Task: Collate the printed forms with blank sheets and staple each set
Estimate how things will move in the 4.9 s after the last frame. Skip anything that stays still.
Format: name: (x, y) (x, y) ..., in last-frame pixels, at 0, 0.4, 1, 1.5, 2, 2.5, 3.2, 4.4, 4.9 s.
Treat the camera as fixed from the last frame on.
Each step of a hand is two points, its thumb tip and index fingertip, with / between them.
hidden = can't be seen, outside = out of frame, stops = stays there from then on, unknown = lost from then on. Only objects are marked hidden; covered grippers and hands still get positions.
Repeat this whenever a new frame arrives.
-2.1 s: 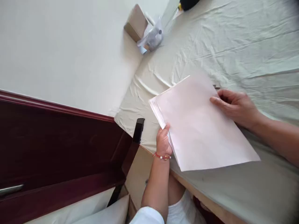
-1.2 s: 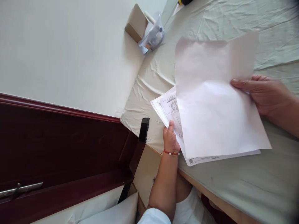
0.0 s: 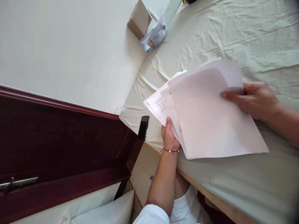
stack of printed forms and blank sheets: (208, 112) (207, 111) (208, 107) (206, 122) (199, 127) (200, 123) (202, 124) (203, 123) (204, 121)
left hand: (169, 116)/(170, 112) (172, 116)/(171, 112) (171, 117)/(173, 115) (161, 124)/(165, 122) (158, 127)/(160, 124) (161, 127)/(163, 124) (160, 127)/(160, 121) (165, 128)/(169, 121) (166, 129)/(169, 121)
right hand: (221, 96)/(223, 95) (221, 95)/(221, 90) (226, 90)/(228, 90) (223, 106)/(227, 103) (218, 116)/(225, 109) (221, 116)/(227, 113) (219, 117)/(225, 112) (224, 115)/(231, 111) (222, 114)/(229, 112)

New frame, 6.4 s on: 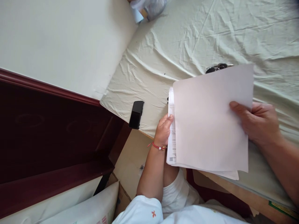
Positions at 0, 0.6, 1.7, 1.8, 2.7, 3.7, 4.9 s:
stack of printed forms and blank sheets: (209, 121) (207, 123) (202, 126) (205, 125) (228, 186) (236, 181) (249, 177)
black stapler: hidden (183, 100) (183, 100) (183, 100) (183, 100) (183, 100) (203, 105)
left hand: (176, 114)/(179, 111) (174, 112)/(181, 112) (178, 113)/(180, 109) (178, 115)/(181, 112) (187, 154)/(186, 144) (190, 141)/(189, 134) (197, 108)/(210, 96)
right hand: (230, 104)/(231, 115) (227, 107)/(229, 119) (220, 109)/(224, 102) (225, 106)/(231, 94) (258, 183)/(238, 162) (254, 158)/(241, 151) (261, 149)/(254, 150)

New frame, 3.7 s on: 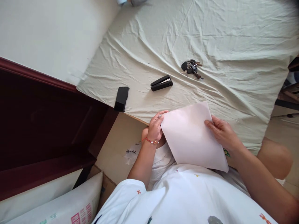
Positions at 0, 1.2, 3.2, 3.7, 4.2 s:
stack of printed forms and blank sheets: (194, 137) (202, 136) hidden hidden hidden
black stapler: (161, 83) (177, 88) (169, 105) (170, 107) (165, 97)
left hand: (166, 115)/(167, 112) (173, 93)/(182, 83) (170, 94)/(172, 93) (169, 98)/(173, 95) (164, 88)/(166, 88)
right hand: (204, 122)/(200, 121) (209, 118)/(207, 120) unknown

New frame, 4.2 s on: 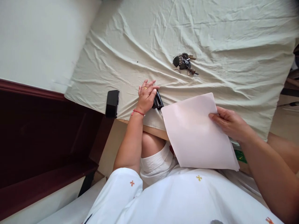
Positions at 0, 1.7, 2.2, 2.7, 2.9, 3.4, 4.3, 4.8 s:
stack of printed forms and blank sheets: hidden (197, 116) (196, 119) (200, 121) (204, 120) (200, 119) (212, 117) (212, 120)
left hand: (157, 89)/(159, 88) (174, 122)/(174, 122) (172, 124)/(175, 123) (173, 124)/(175, 125) (173, 125)/(175, 125) (174, 127)/(172, 123) (172, 126)/(174, 124) (175, 128)/(172, 123)

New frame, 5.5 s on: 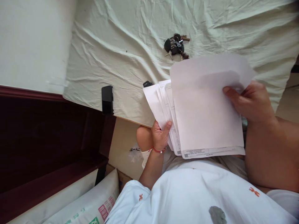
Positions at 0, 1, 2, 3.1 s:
stack of printed forms and blank sheets: (202, 108) (204, 111) (210, 113) (204, 109)
left hand: (170, 122)/(166, 115) (164, 120)/(165, 114) (163, 119)/(167, 113) (170, 122)/(172, 118)
right hand: (225, 90)/(230, 95) (222, 91)/(227, 94) (255, 77)/(248, 76) (221, 90)/(228, 95)

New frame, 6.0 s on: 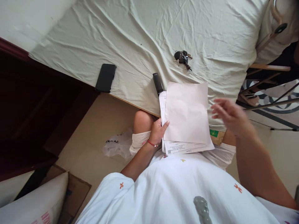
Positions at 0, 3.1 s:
stack of printed forms and blank sheets: (186, 118) (187, 124)
left hand: (170, 121)/(170, 119) (167, 129)/(165, 126)

